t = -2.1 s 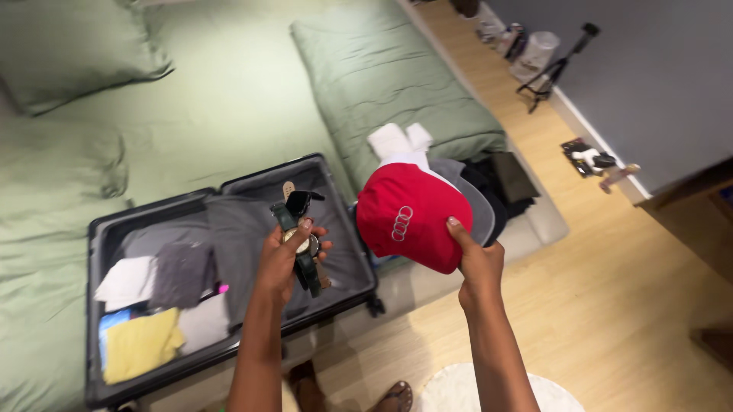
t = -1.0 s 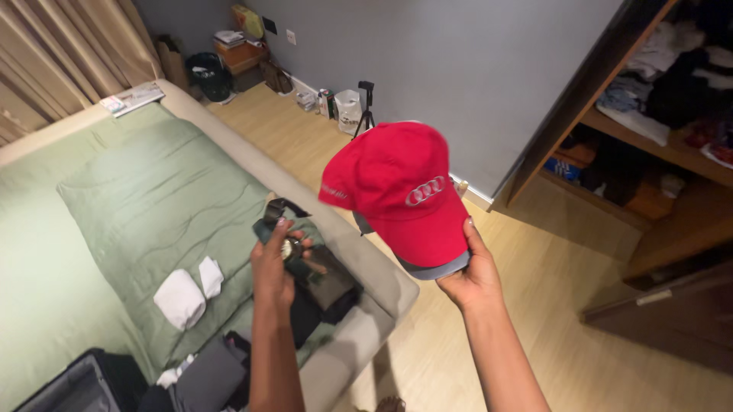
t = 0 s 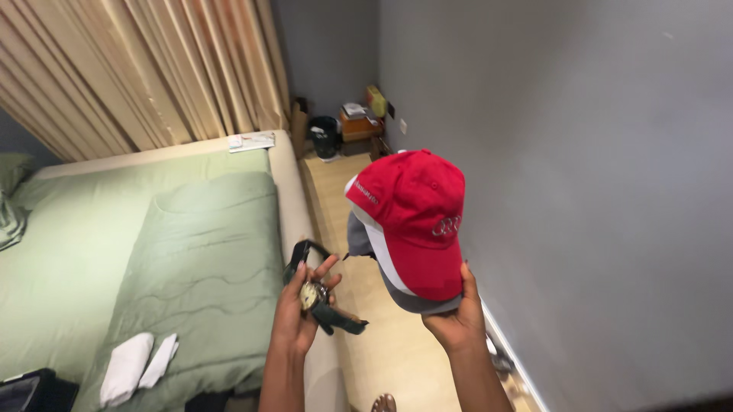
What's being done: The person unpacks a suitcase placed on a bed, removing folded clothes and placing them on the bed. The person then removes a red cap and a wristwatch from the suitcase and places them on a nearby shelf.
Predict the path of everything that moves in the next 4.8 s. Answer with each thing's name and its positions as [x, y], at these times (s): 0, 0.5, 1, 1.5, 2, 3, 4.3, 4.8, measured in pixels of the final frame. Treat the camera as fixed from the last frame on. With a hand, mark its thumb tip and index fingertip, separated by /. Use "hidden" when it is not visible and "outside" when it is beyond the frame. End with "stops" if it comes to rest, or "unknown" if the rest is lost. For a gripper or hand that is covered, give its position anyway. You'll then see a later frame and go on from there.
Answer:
stack of caps with red Audi cap on top: [412, 227] [384, 129] [360, 87] [344, 60] [339, 72] [350, 115] [349, 125] [323, 137]
green-strap watch with cream dial: [310, 295] [286, 171] [304, 111] [292, 85] [297, 59] [318, 84] [316, 99] [301, 105]
black smartwatch: [302, 252] [273, 151] [296, 102] [281, 79] [289, 57] [311, 86] [309, 102] [290, 106]
tan-strap watch with dark dial: [323, 294] [294, 170] [310, 109] [297, 84] hidden hidden hidden hidden
left hand: [301, 265]/[315, 272] [274, 150]/[285, 155] [297, 95]/[305, 100] [286, 74]/[290, 78] [292, 51]/[296, 55] [314, 80]/[317, 84] [312, 96]/[315, 101] [290, 102]/[297, 106]
right hand: [463, 267]/[448, 260] [416, 148]/[407, 147] [383, 92]/[379, 94] [361, 59]/[357, 62] [351, 60]/[348, 62] [354, 90]/[352, 94] [350, 102]/[349, 106] [331, 100]/[328, 108]

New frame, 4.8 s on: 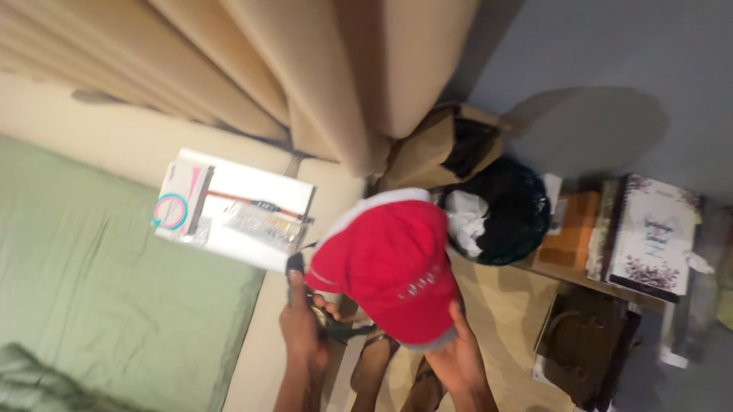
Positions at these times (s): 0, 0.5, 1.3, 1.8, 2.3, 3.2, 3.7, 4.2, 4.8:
stack of caps with red Audi cap on top: [389, 268] [251, 251] [210, 308] [215, 326] stops
green-strap watch with cream dial: [321, 319] [183, 338] outside [306, 343] [573, 354] [651, 300] [656, 278] [660, 244] [609, 267]
black smartwatch: [297, 264] [93, 328] outside [254, 344] outside outside outside stops
tan-strap watch with dark dial: hidden [141, 321] outside [283, 274] [534, 277] [593, 252] [575, 281] [570, 289] [575, 266]
left hand: [295, 273]/[314, 291] [165, 320]/[179, 314] [63, 408]/[79, 399] [302, 298]/[314, 288] [551, 312]/[559, 313] [601, 264]/[600, 278] [572, 255]/[569, 271] [576, 269]/[571, 267] [573, 248]/[562, 238]
right hand: [455, 303]/[433, 288] [314, 259]/[309, 249] [240, 302]/[260, 302] [367, 303]/[356, 304] [559, 330]/[519, 345] [618, 307]/[635, 296] [623, 284]/[620, 286] [637, 250]/[630, 253] [586, 268]/[589, 273]

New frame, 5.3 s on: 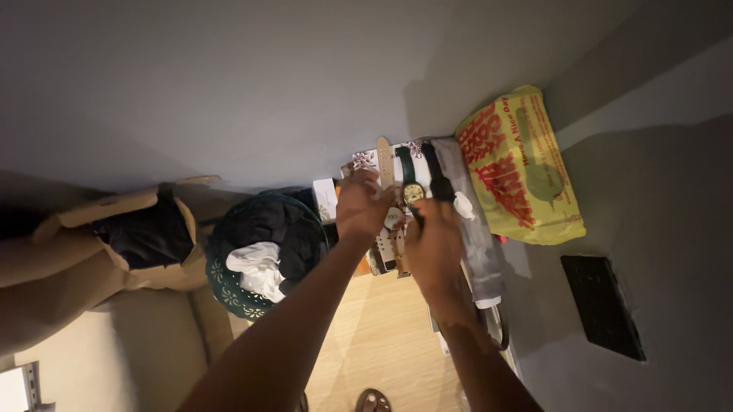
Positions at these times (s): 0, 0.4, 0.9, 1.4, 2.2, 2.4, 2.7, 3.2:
tan-strap watch with dark dial: [393, 217] [399, 204] [401, 215] [406, 211] hidden hidden hidden hidden
left hand: [396, 190]/[374, 182] [400, 181]/[395, 191] [395, 192]/[392, 179] [366, 206]/[371, 189] unknown
right hand: [410, 220]/[418, 205] [390, 225]/[409, 208] [411, 213]/[412, 209] [435, 208]/[434, 200] unknown

